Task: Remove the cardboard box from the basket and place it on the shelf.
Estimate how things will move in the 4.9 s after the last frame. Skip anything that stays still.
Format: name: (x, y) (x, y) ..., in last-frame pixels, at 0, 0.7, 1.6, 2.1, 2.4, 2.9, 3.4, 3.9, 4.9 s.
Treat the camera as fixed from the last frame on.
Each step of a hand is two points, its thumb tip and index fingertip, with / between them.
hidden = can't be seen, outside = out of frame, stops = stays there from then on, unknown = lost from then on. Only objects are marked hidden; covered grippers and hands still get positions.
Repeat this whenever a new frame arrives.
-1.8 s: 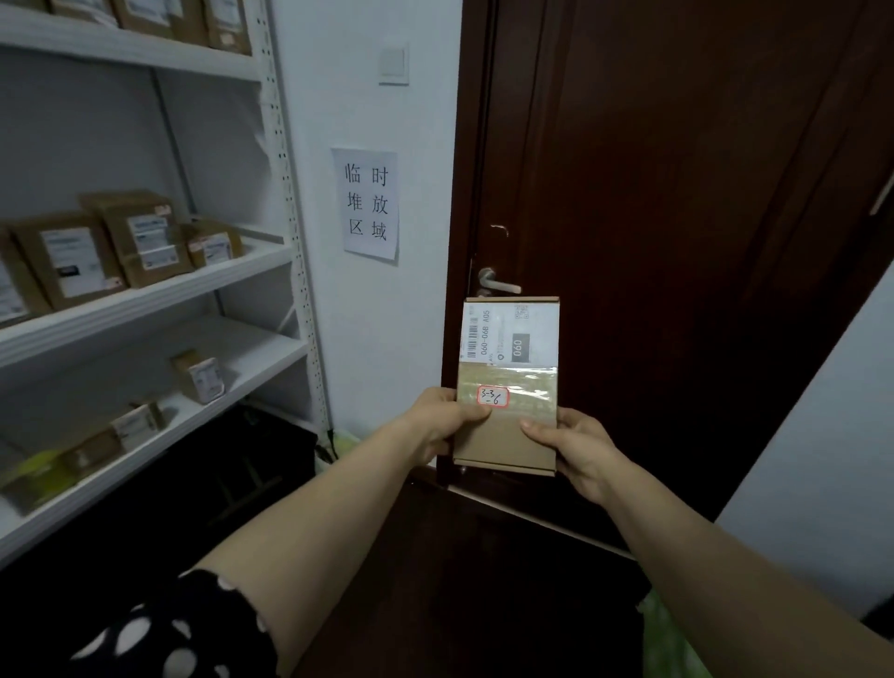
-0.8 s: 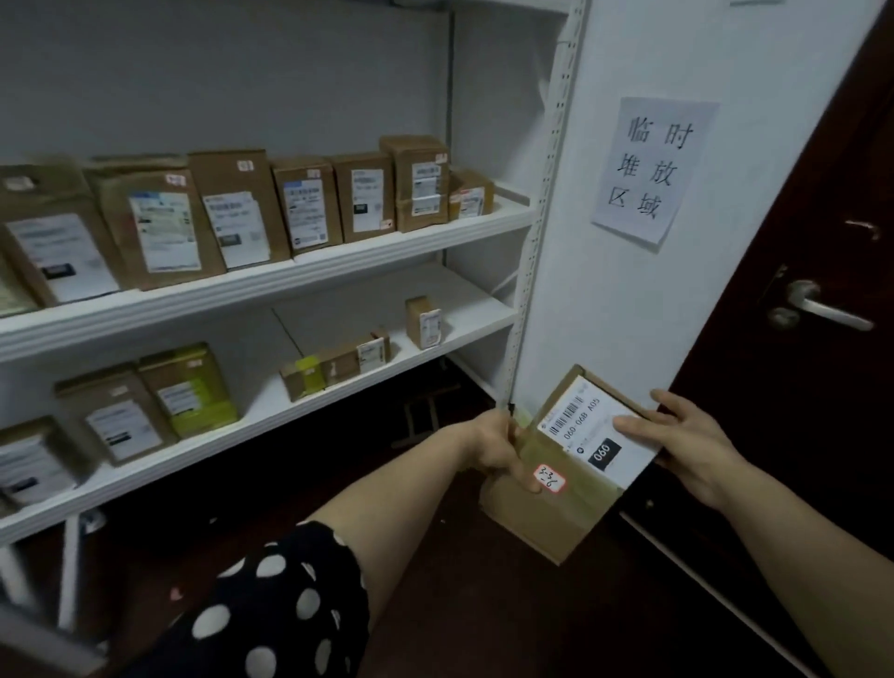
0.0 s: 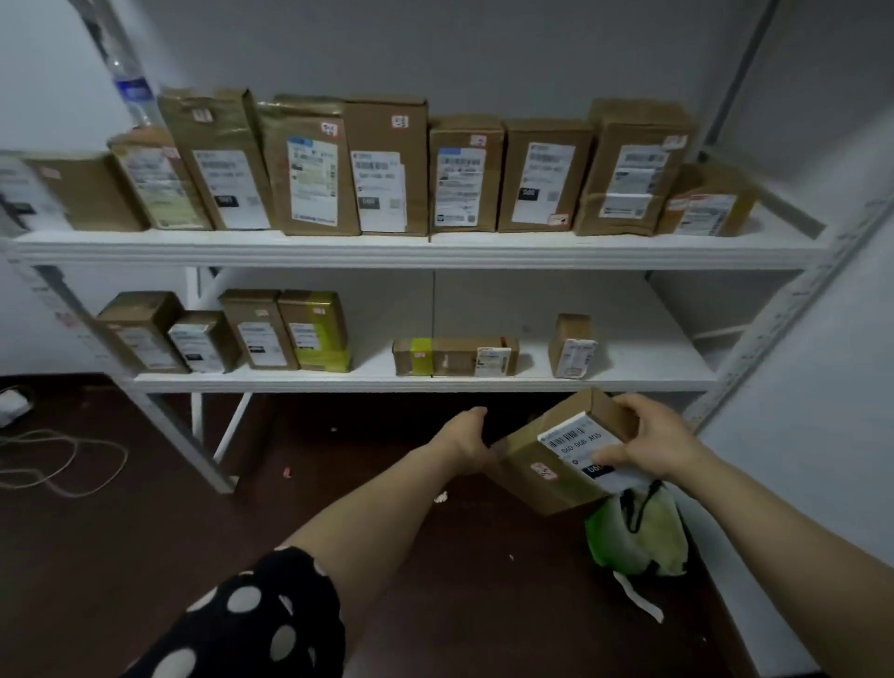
flat taped cardboard box with 060 label: (566, 453) (515, 332) (516, 315) (520, 316) (521, 316) (523, 302) (527, 304) hidden hidden
long cardboard box with yellow tape: (455, 356) (451, 340) (428, 341) (439, 339) (440, 337) (445, 321) (442, 322) hidden hidden
left hand: (506, 458)/(484, 404) (436, 348)/(443, 336) (420, 338)/(429, 333) (428, 339)/(438, 331) (431, 341)/(441, 327) (443, 329)/(453, 318) (554, 359)/(566, 347) outside unknown
right hand: (589, 465)/(600, 416) (534, 349)/(530, 322) (529, 328)/(522, 303) (531, 324)/(527, 302) (526, 330)/(528, 307) (525, 322)/(540, 288) (607, 373)/(646, 365) outside unknown

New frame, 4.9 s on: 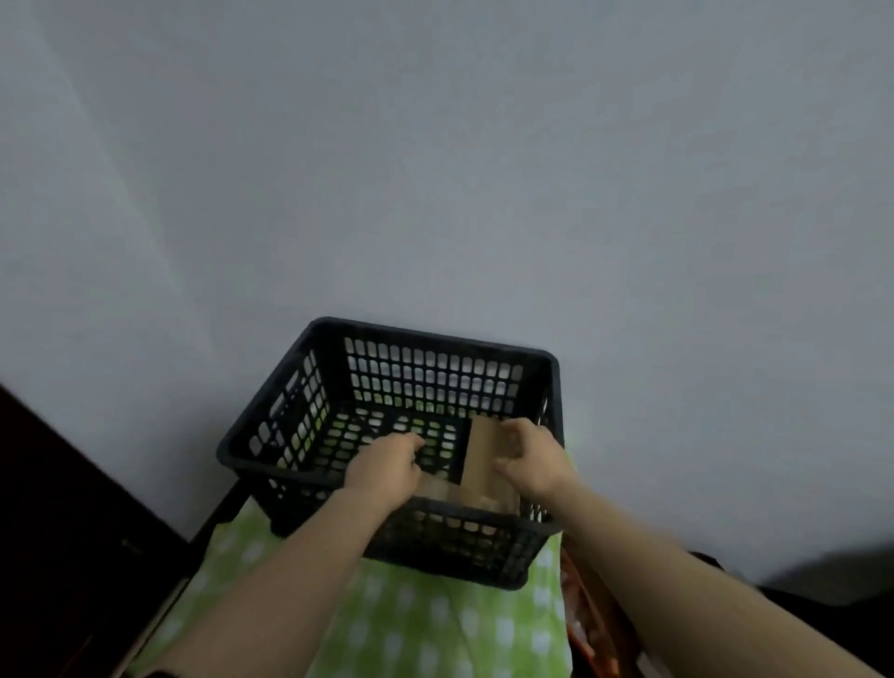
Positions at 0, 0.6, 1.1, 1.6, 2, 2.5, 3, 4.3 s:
cardboard box wrapped in glossy tape: (447, 492) (465, 517) (448, 378) (377, 384) (200, 430) outside hidden hidden
left hand: (413, 458)/(424, 433) (429, 482)/(444, 460) (423, 402)/(414, 399) (341, 490)/(357, 443) (79, 622)/(95, 523) outside unknown
right hand: (493, 459)/(502, 419) (466, 429)/(474, 406) (504, 356)/(519, 345) (407, 418)/(392, 409) (231, 498)/(222, 461) outside/(21, 520) outside unknown

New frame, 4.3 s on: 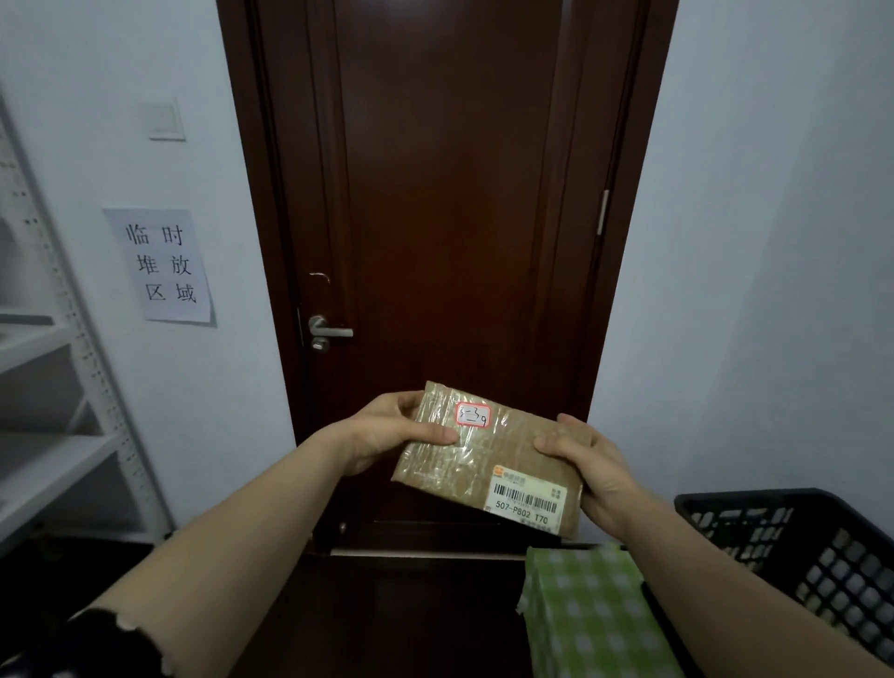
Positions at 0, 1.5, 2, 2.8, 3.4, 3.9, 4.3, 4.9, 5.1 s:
cardboard box wrapped in glossy tape: (489, 460) (284, 557) (250, 581) (181, 607) (99, 509) (70, 466) (31, 464) (18, 462) (22, 462)
left hand: (455, 444)/(450, 409) (210, 576)/(202, 560) (163, 611)/(156, 581) (78, 631)/(74, 576) outside outside outside outside (7, 467)/outside
right hand: (531, 448)/(551, 420) (295, 528)/(312, 505) (255, 552)/(275, 525) (141, 619)/(151, 548) (74, 504)/(67, 459) (72, 447)/(47, 424) (34, 452)/(3, 433) (42, 448)/outside (67, 448)/(38, 432)

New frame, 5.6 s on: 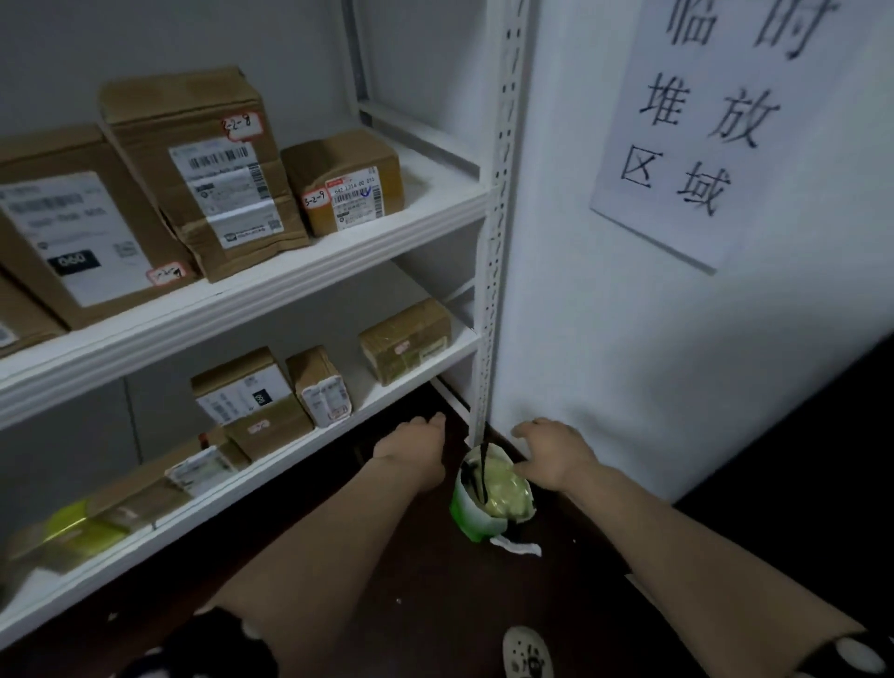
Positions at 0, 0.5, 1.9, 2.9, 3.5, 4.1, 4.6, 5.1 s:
left hand: (435, 463)/(439, 407) outside/(606, 621) unknown
right hand: (513, 463)/(512, 434) outside unknown

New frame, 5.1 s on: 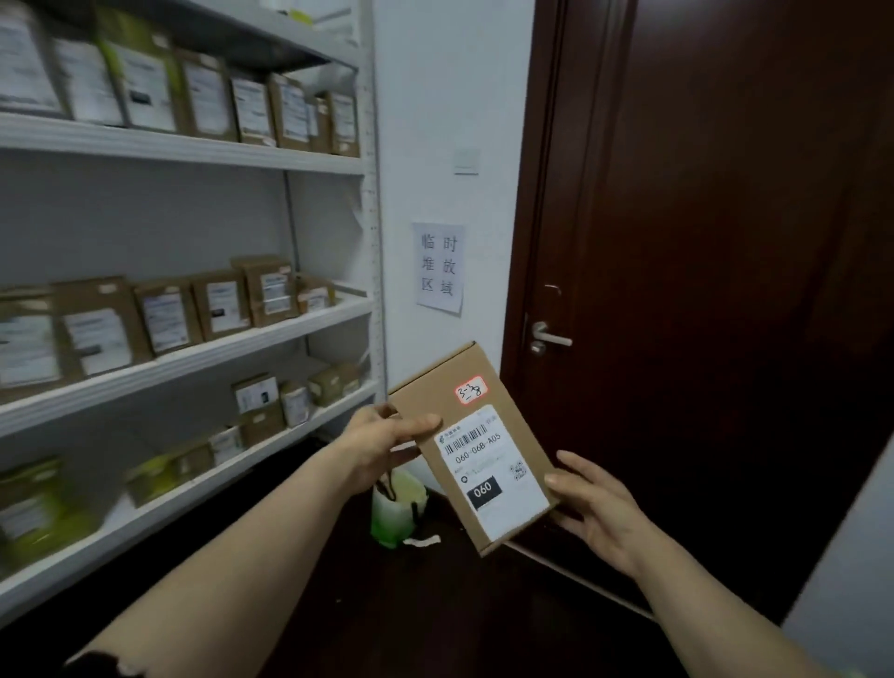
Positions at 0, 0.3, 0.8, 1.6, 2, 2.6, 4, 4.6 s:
flat plain cardboard mailer box with 060 label: (475, 447) (418, 467) (354, 525) (345, 596) (356, 599) (388, 626) (353, 377) (333, 371)
left hand: (442, 426)/(429, 410) (381, 430)/(368, 418) (330, 543)/(324, 532) (329, 612)/(310, 609) (344, 622)/(325, 614) (379, 660)/(360, 612) (278, 392)/(271, 384) (292, 379)/(293, 369)
right hand: (541, 486)/(545, 456) (451, 492)/(446, 457) (376, 551)/(380, 524) (371, 620)/(375, 589) (377, 628)/(387, 593) (423, 581)/(416, 520) (359, 375)/(349, 361) (341, 369)/(330, 360)

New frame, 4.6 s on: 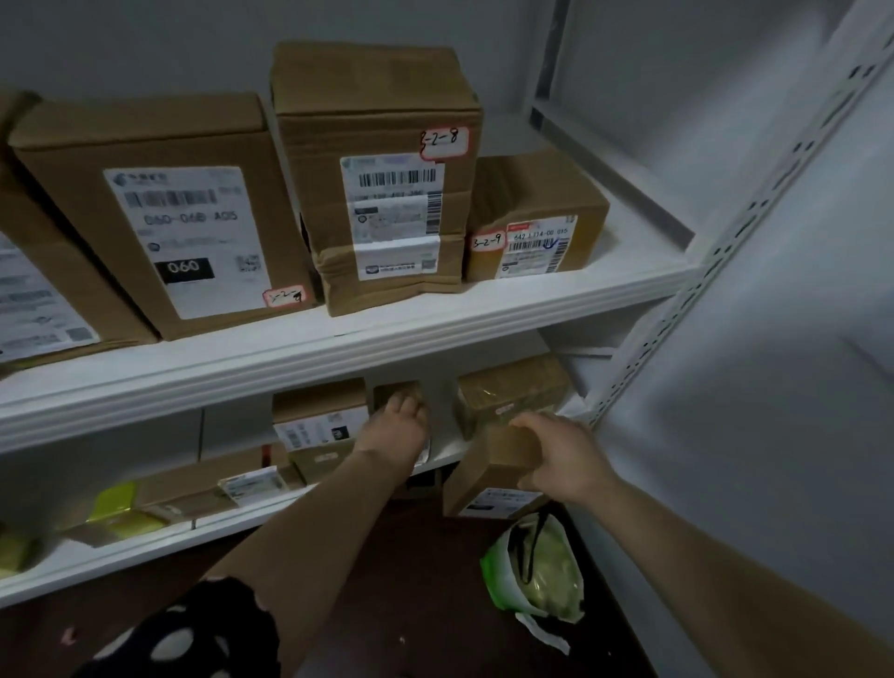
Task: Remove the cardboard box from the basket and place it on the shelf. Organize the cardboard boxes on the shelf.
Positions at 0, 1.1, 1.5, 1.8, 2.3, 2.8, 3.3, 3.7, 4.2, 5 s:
flat plain cardboard mailer box with 060 label: (496, 472) (474, 448) (441, 425) (428, 409) (425, 402) (416, 398) (418, 398) (425, 401) (387, 471) hidden
small narrow cardboard box with white label: (402, 412) (353, 424) (354, 417) (364, 417) (365, 421) (357, 419) (358, 417) (369, 427) stops
left hand: (401, 434)/(419, 393) (380, 450)/(393, 434) (383, 422)/(391, 382) (358, 438)/(369, 394) (370, 428)/(383, 398) (363, 417)/(366, 373) (361, 428)/(365, 375) (346, 481)/(354, 421) outside/(89, 627) outside
right hand: (516, 484)/(504, 427) (493, 466)/(480, 419) (463, 437)/(446, 395) (441, 414)/(417, 377) (433, 399)/(410, 369) (424, 404)/(399, 365) (428, 403)/(408, 358) (417, 428)/(393, 376) (199, 634)/(164, 555) outside

